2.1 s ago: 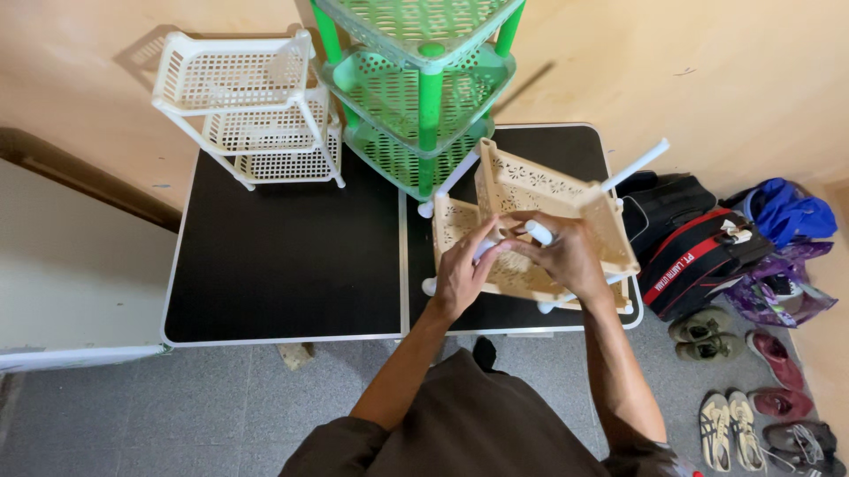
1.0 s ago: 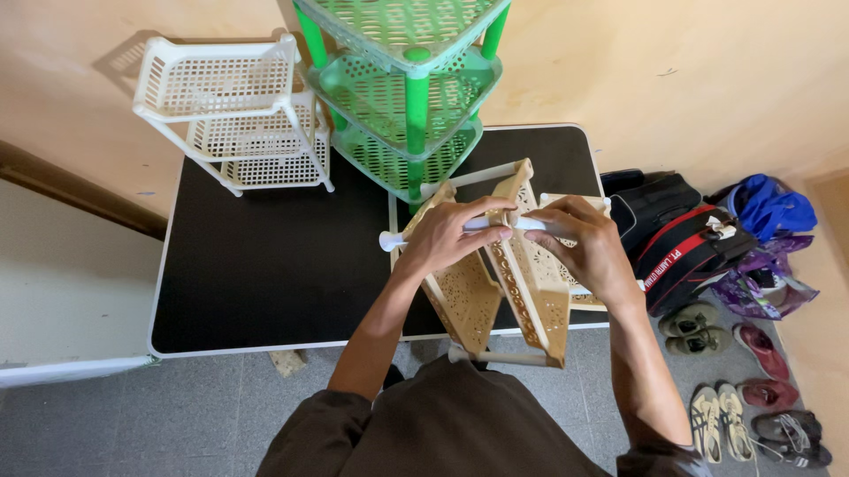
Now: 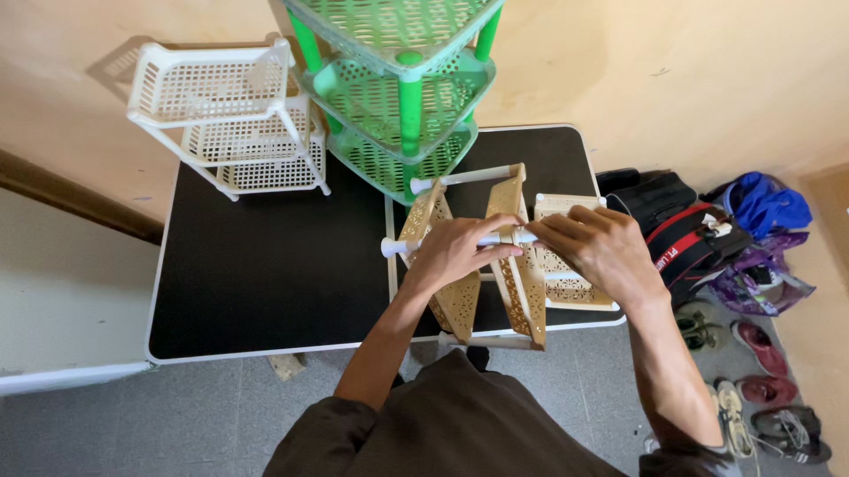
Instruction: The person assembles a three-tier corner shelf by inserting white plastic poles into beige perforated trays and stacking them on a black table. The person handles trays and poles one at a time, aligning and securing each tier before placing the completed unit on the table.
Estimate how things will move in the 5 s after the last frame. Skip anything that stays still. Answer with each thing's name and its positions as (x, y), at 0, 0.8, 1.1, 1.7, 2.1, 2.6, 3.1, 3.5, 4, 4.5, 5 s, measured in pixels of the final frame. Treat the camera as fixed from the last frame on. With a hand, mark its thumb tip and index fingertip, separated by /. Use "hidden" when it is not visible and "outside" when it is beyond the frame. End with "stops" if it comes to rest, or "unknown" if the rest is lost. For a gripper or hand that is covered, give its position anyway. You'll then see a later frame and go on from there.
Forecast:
beige two-tier perforated rack: (480, 265) (508, 263) (530, 249) (548, 247) (538, 256) (451, 243) (398, 239) (395, 243) (383, 254) (383, 256) (390, 251)
white plastic pole: (533, 237) (502, 223) (493, 219) (493, 225) (448, 278) (362, 284) (314, 291) (308, 296) (301, 298) (307, 295) (315, 284)
left hand: (518, 257)/(516, 221) (514, 250)/(511, 220) (476, 240)/(473, 218) (449, 227)/(466, 203) (479, 226)/(467, 188) (370, 233)/(377, 217) (329, 238)/(311, 215) (328, 250)/(309, 209) (325, 254)/(308, 217) (323, 246)/(314, 224) (284, 212)/(287, 201)
right hand: (556, 243)/(534, 222) (524, 242)/(521, 213) (672, 237)/(675, 237) (626, 286)/(625, 267) (625, 278)/(618, 266) (538, 238)/(536, 231) (460, 217)/(464, 205) (457, 229)/(469, 191) (451, 247)/(460, 209) (441, 240)/(463, 208) (493, 224)/(509, 199)

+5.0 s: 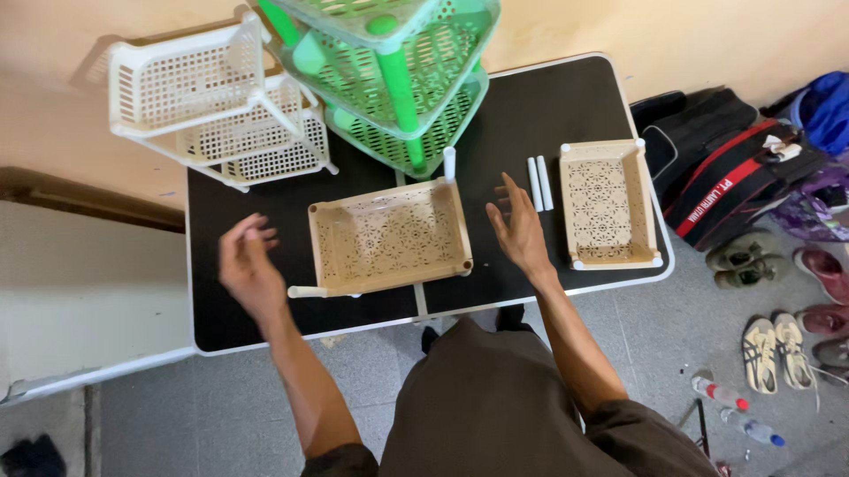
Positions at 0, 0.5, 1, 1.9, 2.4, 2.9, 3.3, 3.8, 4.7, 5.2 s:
white plastic pole: (535, 184) (535, 184) (535, 184) (528, 187) (535, 168) (567, 121) (565, 124) (499, 162) (477, 182) (485, 184)
left hand: (253, 230)/(255, 218) (552, 188)/(558, 178) (562, 164)/(559, 152) (552, 180)/(538, 171) (556, 165)/(544, 160) (594, 125)/(587, 101) (590, 136)/(586, 104) (472, 179)/(463, 164) (476, 199)/(469, 164) (430, 213)/(430, 194)
right hand: (489, 206)/(506, 174) (594, 199)/(613, 174) (597, 178)/(603, 161) (548, 186)/(552, 185) (555, 177)/(558, 175) (576, 152)/(579, 138) (561, 164)/(568, 138) (532, 170)/(532, 157) (480, 221)/(485, 199) (465, 204)/(459, 197)

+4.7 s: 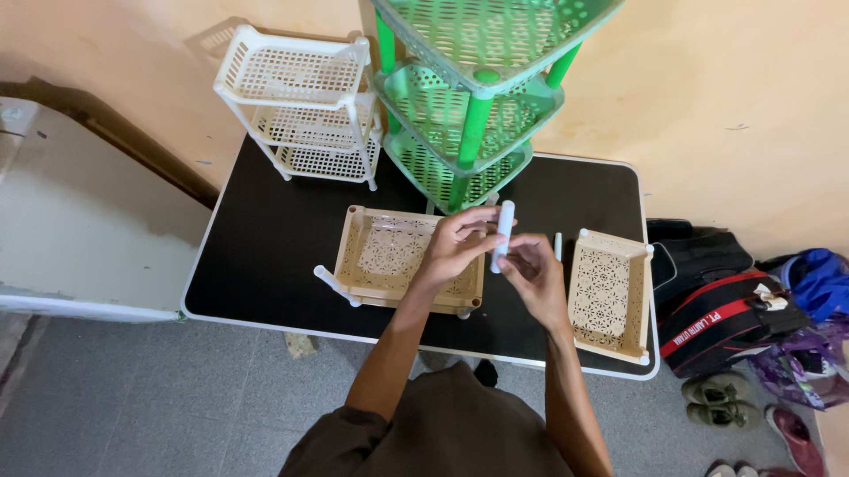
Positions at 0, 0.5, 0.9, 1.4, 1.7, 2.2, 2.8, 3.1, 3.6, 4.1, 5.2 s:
beige two-tier perforated rack: (405, 260) (405, 260) (405, 260) (419, 255) (432, 260) (480, 264) (481, 261) (478, 267) (454, 278) (463, 298) (457, 308)
white plastic pole: (330, 280) (330, 280) (330, 280) (339, 275) (346, 286) (389, 313) (393, 307) (412, 328) (495, 371) (530, 396) (546, 400)
white plastic pole: (501, 236) (505, 240) (511, 247) (495, 253) (519, 259) (597, 266) (592, 263) (590, 267) (574, 261) (530, 264) (527, 269)
left hand: (504, 241)/(507, 210) (464, 238)/(469, 222) (307, 222)/(307, 214) (346, 235)/(359, 228) (353, 243)/(360, 230) (390, 226)/(380, 199) (400, 224)/(395, 191) (409, 236)/(400, 199) (470, 267)/(443, 223) (498, 292)/(472, 243) (515, 304)/(485, 249)
right hand: (500, 263)/(510, 245) (491, 245)/(487, 238) (497, 242)/(498, 235) (482, 251)/(487, 253) (503, 260)/(508, 256) (571, 260)/(578, 245) (569, 257)/(575, 245) (569, 265)/(575, 256) (576, 259)/(555, 256) (530, 274)/(523, 244) (528, 278)/(524, 258)

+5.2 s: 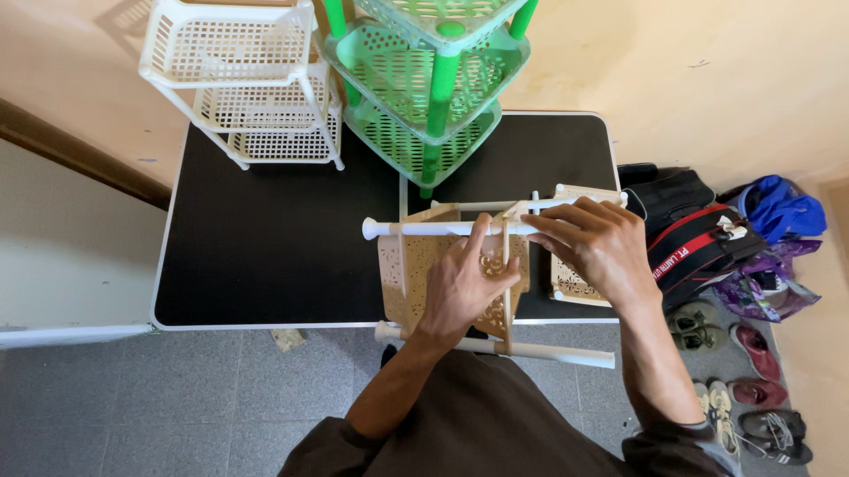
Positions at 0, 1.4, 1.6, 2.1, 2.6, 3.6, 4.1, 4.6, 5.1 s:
beige two-tier perforated rack: (458, 278) (462, 281) (462, 280) (448, 285) (459, 290) (480, 245) (479, 232) (433, 226) (414, 227)
white plastic pole: (562, 354) (557, 354) (555, 353) (548, 353) (551, 357) (392, 300) (382, 274) (344, 272) (334, 268)
white plastic pole: (533, 228) (524, 236) (524, 233) (509, 230) (511, 237) (393, 169) (393, 157) (339, 165) (329, 169)
left hand: (519, 265)/(482, 214) (509, 274)/(477, 226) (507, 270)/(472, 223) (503, 268)/(468, 218) (506, 270)/(476, 227) (395, 206)/(386, 176) (401, 219)/(408, 207) (366, 223)/(338, 181) (351, 229)/(333, 187)
right hand: (534, 237)/(529, 217) (504, 242)/(517, 228) (523, 246)/(529, 224) (514, 243)/(513, 226) (513, 238)/(517, 233) (571, 223)/(569, 223) (567, 214)/(557, 214) (505, 216)/(525, 176) (486, 217)/(500, 178)

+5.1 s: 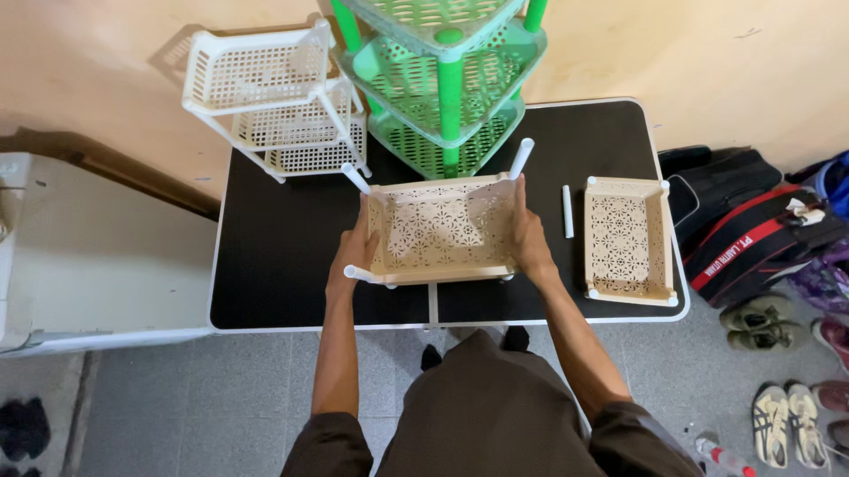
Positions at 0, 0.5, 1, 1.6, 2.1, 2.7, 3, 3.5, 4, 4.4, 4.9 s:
white plastic pole: (568, 212) (568, 212) (568, 212) (568, 212) (568, 212) (596, 195) (587, 198) (610, 178) (676, 155) (673, 183) (598, 206)
left hand: (377, 235)/(359, 196) (380, 237)/(364, 200) (372, 229)/(361, 206) (431, 180)/(432, 165) (616, 196)/(617, 189) (605, 195)/(583, 169) (592, 206)/(580, 196) (615, 188)/(604, 179) (669, 177)/(664, 158) (671, 201)/(673, 172) (574, 217)/(567, 200)
right hand: (515, 217)/(528, 176) (503, 220)/(517, 182) (495, 223)/(515, 181) (547, 209)/(568, 184) (628, 221)/(642, 204) (594, 215)/(604, 201) (590, 216)/(595, 207) (607, 204)/(610, 200) (652, 197)/(660, 194) (627, 220)/(644, 202) (635, 214)/(641, 198)

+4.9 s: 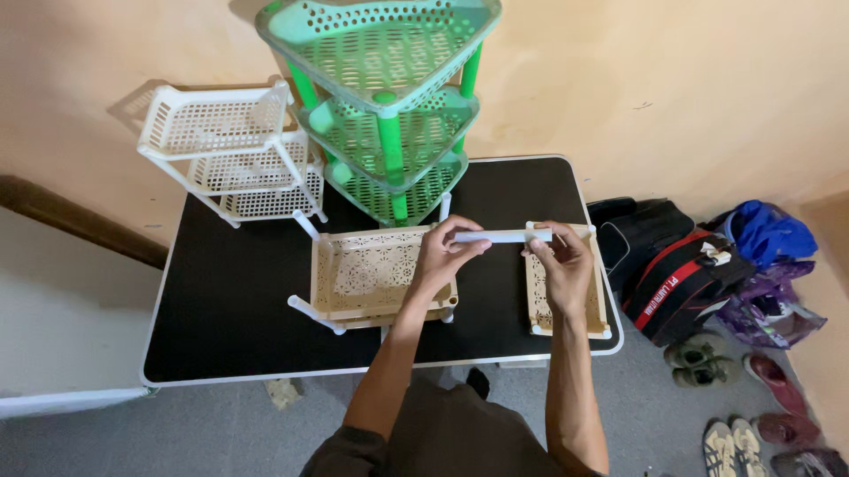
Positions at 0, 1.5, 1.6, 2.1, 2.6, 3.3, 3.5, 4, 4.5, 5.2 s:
beige two-tier perforated rack: (381, 276) (381, 276) (381, 276) (383, 268) (357, 267) (373, 274) (389, 282) (428, 288) (488, 228) (473, 269)
white plastic pole: (306, 309) (306, 309) (306, 309) (306, 300) (235, 282) (220, 212) (240, 207) (286, 163) (464, 61) (467, 121)
white plastic pole: (306, 225) (306, 225) (306, 225) (307, 218) (257, 183) (301, 145) (330, 150) (410, 95) (587, 87) (545, 176)
white plastic pole: (503, 236) (503, 249) (490, 252) (461, 264) (461, 264) (514, 291) (519, 304) (575, 382) (559, 373) (528, 338)
left hand: (486, 247)/(480, 232) (306, 284)/(297, 272) (289, 299)/(271, 284) (327, 299)/(311, 288) (262, 289)/(247, 280) (250, 249)/(250, 234) (266, 245)/(268, 234) (316, 253)/(264, 205) (457, 361)/(456, 279) (457, 298)/(441, 260)
right hand: (532, 241)/(536, 228) (471, 239)/(472, 238) (460, 244)/(459, 238) (440, 263)/(445, 250) (431, 259)/(438, 238) (460, 298)/(465, 258) (470, 309)/(471, 288) (516, 355)/(522, 350) (512, 336)/(525, 327) (488, 329)/(494, 303)

